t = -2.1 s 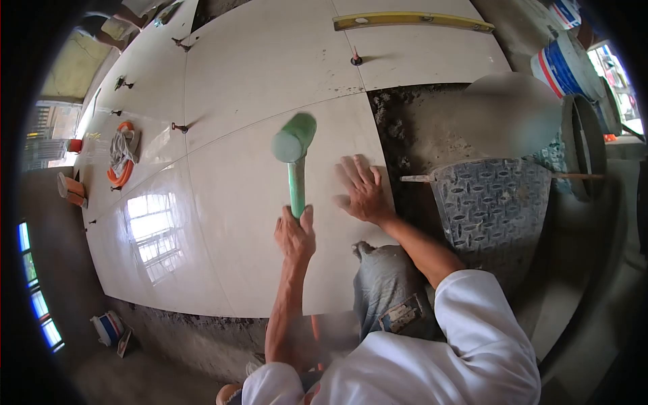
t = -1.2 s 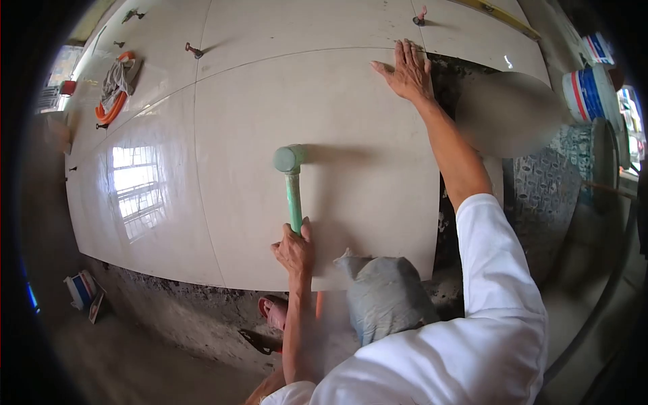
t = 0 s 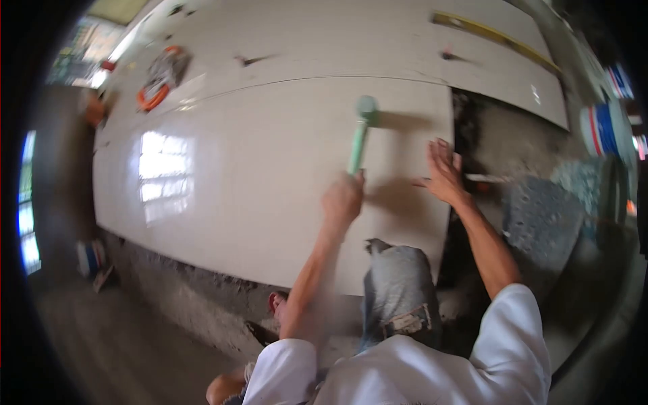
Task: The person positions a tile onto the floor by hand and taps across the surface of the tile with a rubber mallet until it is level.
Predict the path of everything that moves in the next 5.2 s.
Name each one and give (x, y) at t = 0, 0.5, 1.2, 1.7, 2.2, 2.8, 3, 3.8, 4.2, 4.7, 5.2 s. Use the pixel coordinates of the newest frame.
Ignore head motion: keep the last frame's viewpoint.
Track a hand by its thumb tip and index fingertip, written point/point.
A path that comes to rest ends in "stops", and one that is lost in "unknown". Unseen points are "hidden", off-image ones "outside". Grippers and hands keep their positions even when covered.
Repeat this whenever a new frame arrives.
green rubber mallet: (360, 134) (309, 182) stops
left hand: (362, 176)/(349, 183) (297, 226)/(284, 209) (260, 211)/(233, 209) (258, 238)/(233, 242) (257, 237)/(234, 240) (257, 236)/(233, 240) (257, 238)/(233, 240) (260, 236)/(234, 239) (260, 234)/(235, 237) (255, 232)/(233, 235) (262, 242)/(234, 235)
right hand: (415, 182)/(431, 145) (351, 97)/(368, 75) (323, 100)/(330, 74) (323, 99)/(333, 75) (356, 102)/(367, 77) (391, 100)/(416, 77) (363, 93)/(385, 73) (248, 117)/(251, 89) (377, 98)/(387, 77) (398, 102)/(406, 81) (409, 149)/(413, 131)

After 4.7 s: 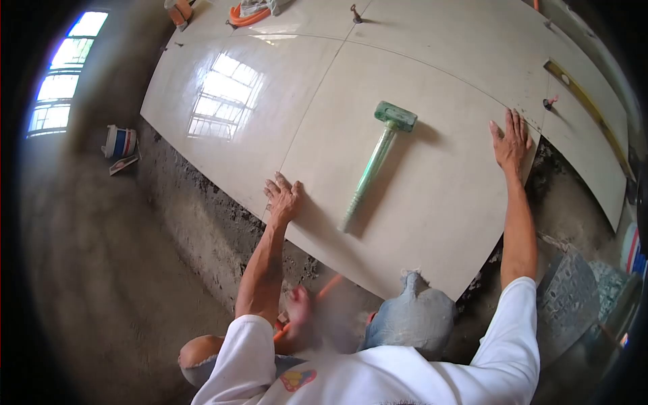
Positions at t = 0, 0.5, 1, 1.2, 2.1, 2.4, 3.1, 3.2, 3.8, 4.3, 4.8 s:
green rubber mallet: (378, 157) (378, 157) (378, 157) (378, 157) (372, 254) (405, 306) (370, 261) (371, 272) (352, 256) (371, 231) (406, 193)
left hand: (299, 182)/(275, 175) (302, 195)/(276, 175) (297, 204)/(274, 191) (293, 219)/(274, 204) (342, 288)/(331, 281) (356, 318)/(346, 301) (332, 288)/(321, 284) (323, 300)/(315, 292) (316, 294)/(316, 284) (337, 270)/(325, 266) (314, 220)/(289, 203)
right hand: (494, 124)/(509, 109) (486, 174)/(497, 158) (448, 274)/(467, 257) (446, 283)/(465, 260) (466, 260)/(477, 244) (469, 258)/(465, 207) (470, 266)/(463, 208) (469, 266)/(462, 207) (433, 262)/(425, 204) (433, 263)/(426, 205) (432, 257)/(459, 202)

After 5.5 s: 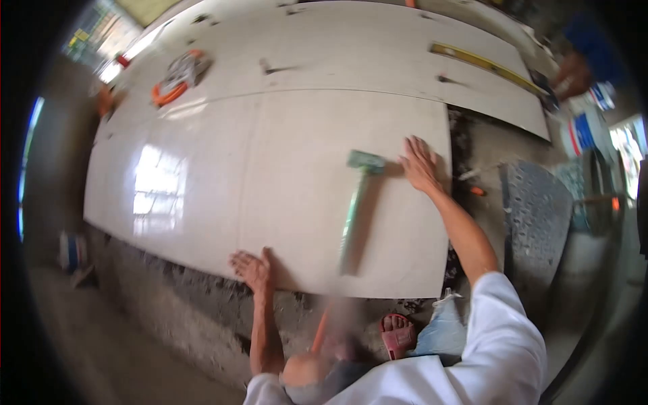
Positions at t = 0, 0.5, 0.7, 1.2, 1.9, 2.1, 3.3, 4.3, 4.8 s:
green rubber mallet: (356, 197) (356, 197) (356, 197) (356, 197) (356, 197) (357, 189) (377, 229) (337, 271) (345, 225)
right hand: (400, 158)/(407, 138) (410, 109)/(424, 96) (409, 109)/(421, 94) (410, 109)/(422, 95) (414, 152)/(421, 138) (414, 209)/(426, 184) (436, 270)/(463, 233) (439, 272)/(428, 231) (435, 269)/(428, 230)

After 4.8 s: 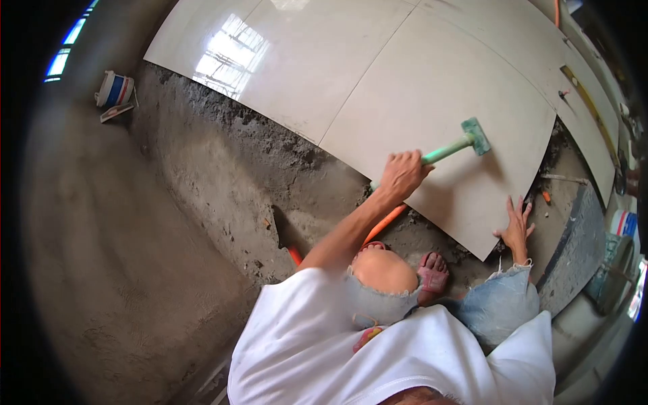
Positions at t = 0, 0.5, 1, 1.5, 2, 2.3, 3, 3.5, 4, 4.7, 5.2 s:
green rubber mallet: (449, 150) (466, 142) (466, 142) (466, 142) (466, 142) (466, 142) (466, 142) (466, 142) (461, 143) (427, 79) (415, 70)
left hand: (433, 169)/(417, 165) (363, 138)/(328, 128) (363, 134)/(332, 123) (411, 62)/(388, 43) (427, 40)/(405, 21) (438, 30)/(411, 13) (444, 21)/(421, 4) (406, 73)/(383, 54) (457, 162)/(447, 155) (442, 106)/(428, 116) (436, 91)/(421, 103)
right hand: (497, 233)/(510, 196) (494, 218)/(509, 197) (498, 209)/(511, 197) (530, 112)/(540, 108) (535, 102)/(546, 98) (534, 100)/(545, 96) (535, 100)/(546, 96) (537, 102)/(545, 98) (507, 130)/(517, 119) (503, 136)/(516, 120) (503, 134)/(516, 118)

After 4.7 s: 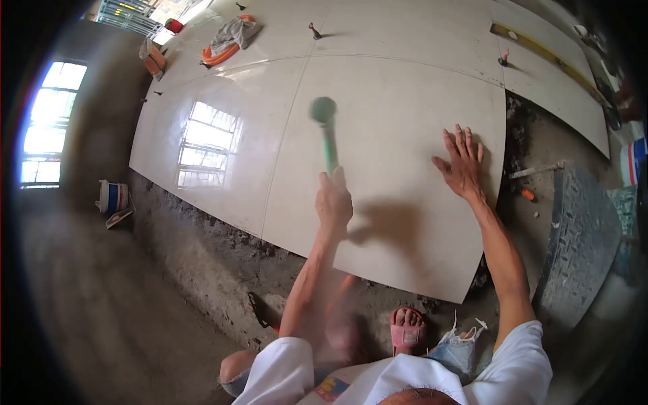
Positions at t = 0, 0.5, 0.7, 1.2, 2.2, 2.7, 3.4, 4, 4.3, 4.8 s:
green rubber mallet: (328, 140) (318, 132) (316, 118) (325, 107) (384, 127) (320, 239) (435, 259) (415, 218) stops
left hand: (337, 170)/(333, 183) (332, 152)/(328, 169) (333, 142)/(332, 160) (338, 124)/(335, 142) (374, 154)/(365, 167) (312, 270)/(311, 275) (408, 279)/(394, 269) (303, 221)/(273, 214) (288, 234)/(262, 233) (309, 121)/(287, 114)
right hand: (435, 160)/(446, 132) (435, 157)/(445, 129) (437, 156)/(448, 127) (445, 147)/(456, 120) (448, 143)/(464, 118) (450, 141)/(463, 118) (480, 173)/(486, 148) (482, 174)/(486, 150) (485, 175)/(487, 149) (546, 139)/(555, 123)

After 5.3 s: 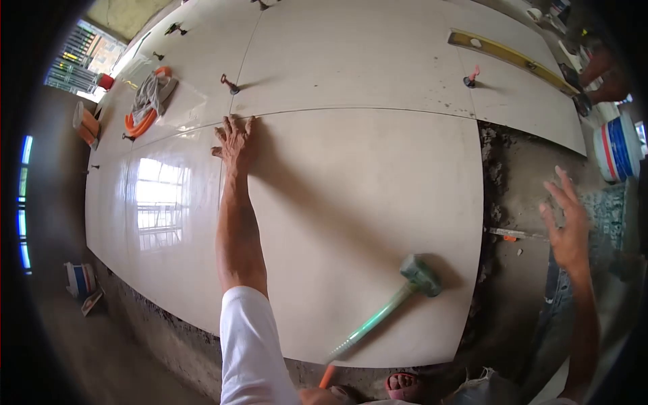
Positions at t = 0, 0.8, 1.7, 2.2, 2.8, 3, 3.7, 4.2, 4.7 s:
left hand: (252, 122)/(236, 115) (430, 132)/(409, 106) (255, 141)/(237, 127) (253, 308)/(225, 298) (264, 356)/(266, 356) (273, 351)/(277, 356) (275, 348)/(277, 359) (277, 336)/(244, 312) (263, 279)/(223, 266)
right hand: (547, 206)/(552, 185) (546, 209)/(550, 189) (548, 208)/(551, 186) (549, 194)/(552, 177) (430, 348)/(436, 335) (434, 355)/(443, 346) (427, 352)/(436, 345) (541, 309)/(560, 286) (547, 234)/(559, 209)

